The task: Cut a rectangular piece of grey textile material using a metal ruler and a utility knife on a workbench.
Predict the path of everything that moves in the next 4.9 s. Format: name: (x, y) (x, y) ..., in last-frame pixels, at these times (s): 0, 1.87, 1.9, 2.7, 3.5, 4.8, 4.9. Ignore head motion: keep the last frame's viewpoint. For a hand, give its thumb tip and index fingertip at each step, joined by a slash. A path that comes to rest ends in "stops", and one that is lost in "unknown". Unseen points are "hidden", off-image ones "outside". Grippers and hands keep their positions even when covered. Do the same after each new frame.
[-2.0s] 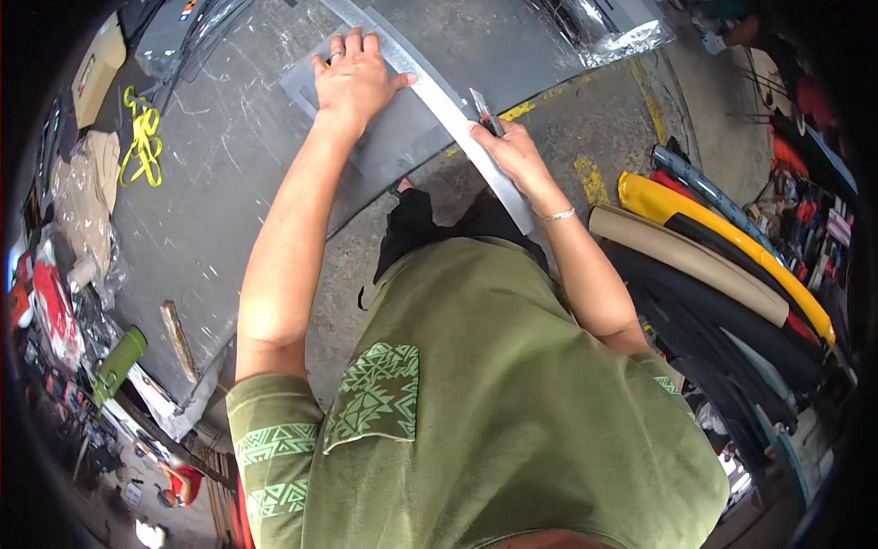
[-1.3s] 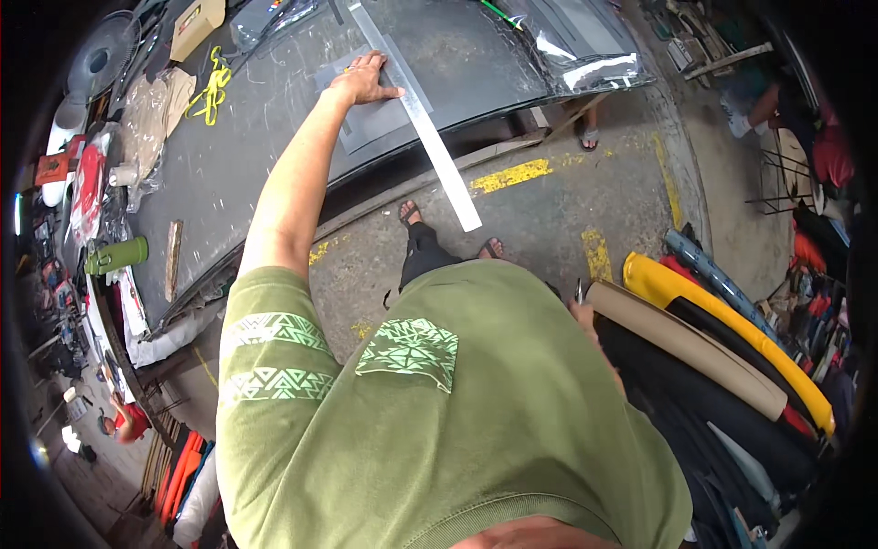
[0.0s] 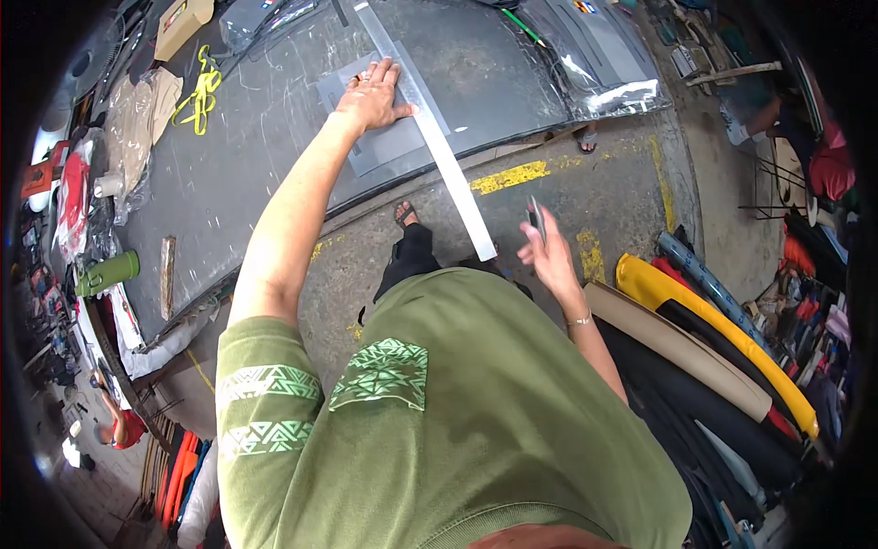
long metal ruler: (425, 121) (441, 137) (441, 139) hidden (453, 141) (439, 139) (439, 139)
red and black utility knife: (536, 220) (425, 75) (425, 75) (447, 122) (533, 126) (437, 105) (440, 105)
grey textile piece with flag patch: (376, 115) (386, 122) (387, 124) hidden (402, 127) (385, 137) (385, 138)
right hand: (532, 230)/(538, 207) (435, 87)/(427, 65) (435, 87)/(427, 65) (458, 135)/(450, 107) (534, 141)/(535, 113) (424, 31)/(409, 32) (426, 32)/(411, 32)

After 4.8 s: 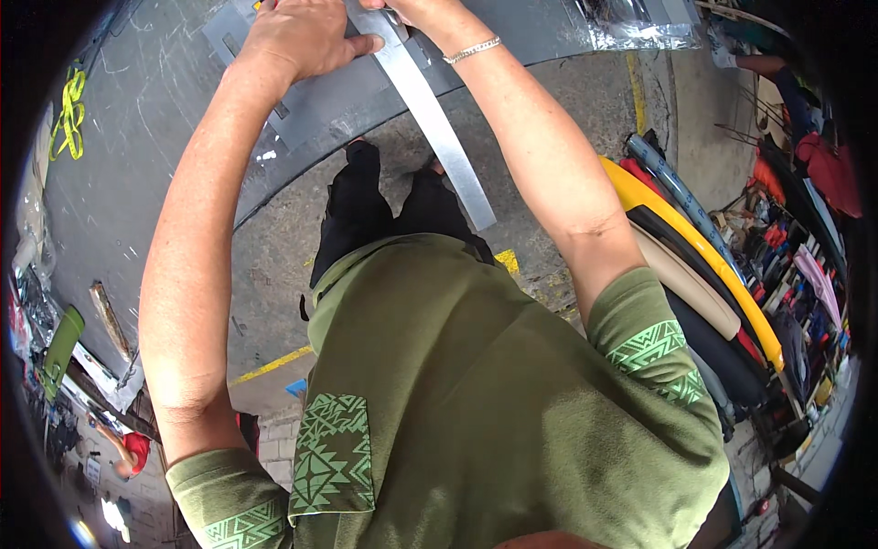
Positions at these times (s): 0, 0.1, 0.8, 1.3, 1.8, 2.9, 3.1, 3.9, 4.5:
long metal ruler: (399, 66) (399, 66) (400, 66) (407, 60) (405, 38) (510, 18) (512, 33) (525, 32) (357, 19)
red and black utility knife: (395, 18) (399, 18) hidden hidden hidden (579, 154) (579, 145) (596, 193) (476, 162)
grey textile piece with flag patch: (316, 71) (316, 72) (317, 75) (327, 64) (326, 32) (309, 16) (302, 23) outside outside
right hand: outside outside outside outside outside (571, 151)/(580, 137) (569, 146)/(572, 139) (583, 181)/(582, 191) (453, 156)/(465, 166)

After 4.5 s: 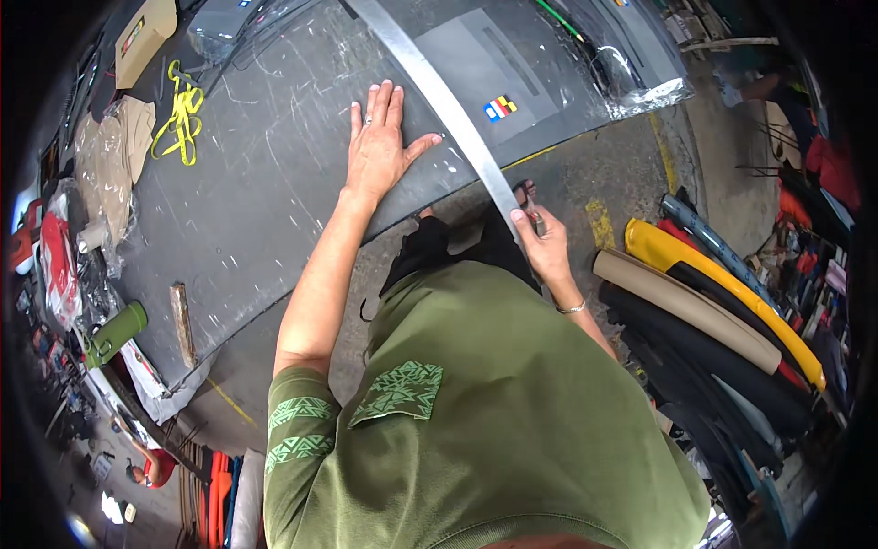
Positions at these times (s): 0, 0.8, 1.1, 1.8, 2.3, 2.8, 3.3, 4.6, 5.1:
long metal ruler: (442, 103) (449, 137) (448, 136) (448, 137) (447, 136) (448, 135) (450, 135) (435, 136) (444, 136)
red and black utility knife: (535, 217) (518, 199) (518, 190) (514, 180) (510, 180) (509, 178) (510, 174) (473, 201) (506, 189)
left hand: (444, 141)/(399, 88) (408, 108)/(399, 76) (415, 104)/(404, 74) (423, 104)/(399, 71) (425, 105)/(401, 70) (430, 111)/(400, 69) (438, 123)/(401, 70) unknown
right hand: (518, 213)/(527, 222) (501, 202)/(504, 202) (499, 192)/(501, 197) (496, 184)/(496, 190) (492, 183)/(490, 191) (488, 183)/(489, 189) (490, 178)/(495, 185) (488, 217)/(484, 189) (492, 191)/(497, 189)

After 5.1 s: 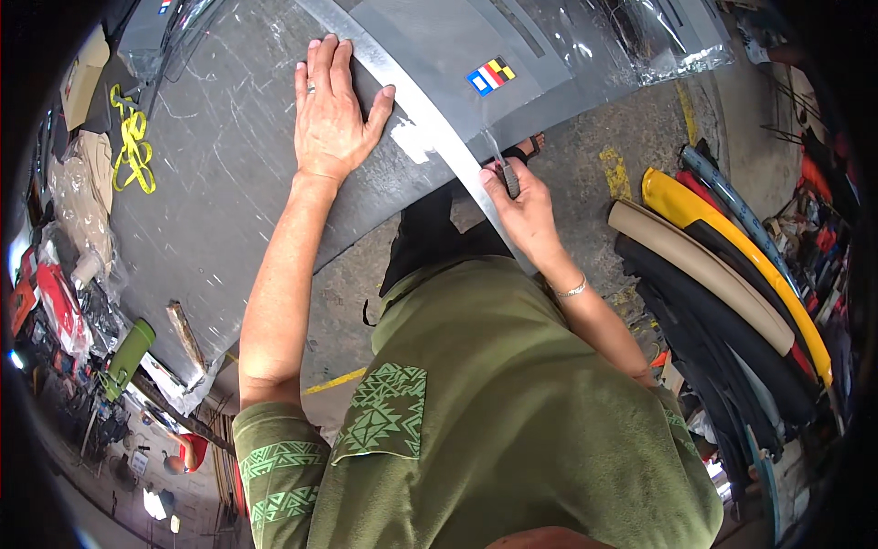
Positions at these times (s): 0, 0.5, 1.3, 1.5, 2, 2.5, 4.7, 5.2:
long metal ruler: (423, 114) (433, 118) stops
left hand: (395, 88)/(353, 42) (424, 112)/(360, 40) (424, 116)/(362, 38) stops

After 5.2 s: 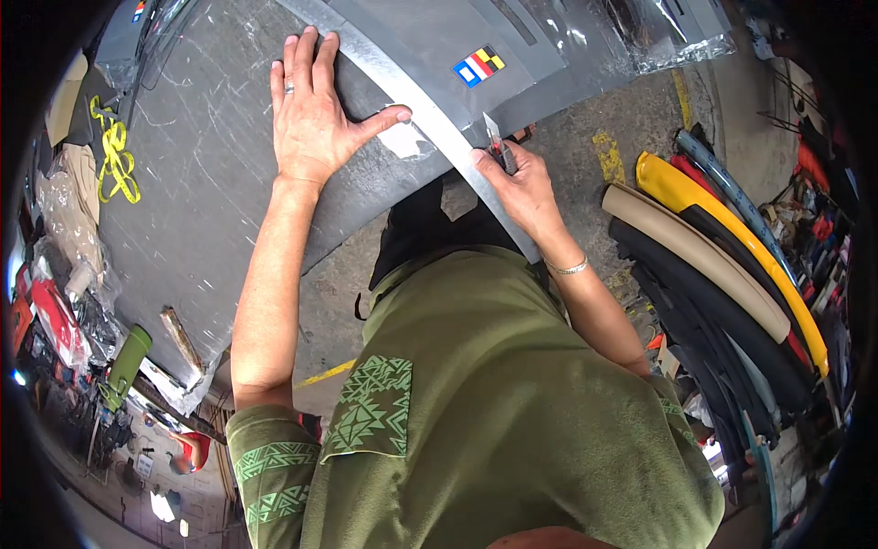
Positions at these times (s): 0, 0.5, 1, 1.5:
long metal ruler: (423, 110) (416, 100) (405, 90) (406, 90)

